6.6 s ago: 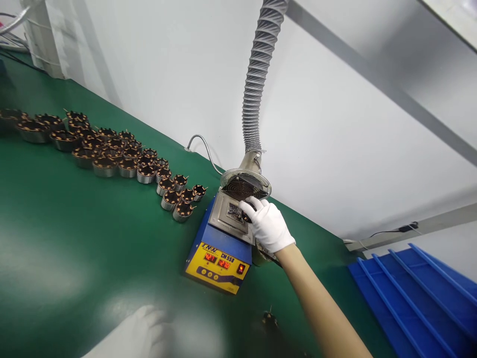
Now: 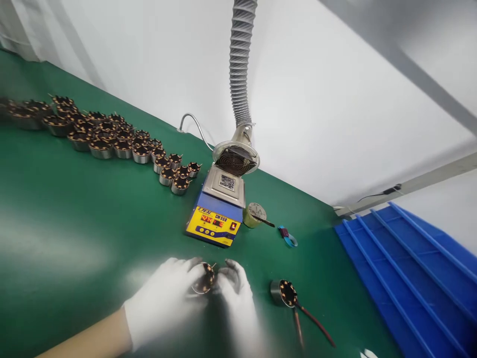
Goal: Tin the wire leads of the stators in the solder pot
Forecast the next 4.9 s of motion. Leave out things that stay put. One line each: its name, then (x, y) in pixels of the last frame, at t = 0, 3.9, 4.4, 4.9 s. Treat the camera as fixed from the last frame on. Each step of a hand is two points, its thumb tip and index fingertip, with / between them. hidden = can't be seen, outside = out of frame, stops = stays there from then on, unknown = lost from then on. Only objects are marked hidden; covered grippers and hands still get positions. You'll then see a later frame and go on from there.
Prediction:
copper-wound stator with wire leads: (203, 278) (183, 274) stops
right hand: (217, 275)/(220, 263) (171, 280)/(186, 269) (174, 278)/(189, 263) (171, 282)/(189, 266)

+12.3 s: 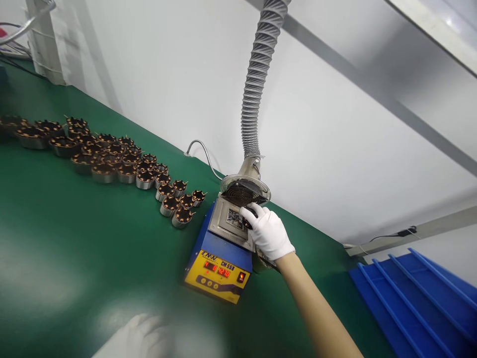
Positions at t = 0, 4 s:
copper-wound stator with wire leads: (252, 218) (251, 292)
right hand: (254, 221)/(241, 210) (266, 256)/(238, 257)

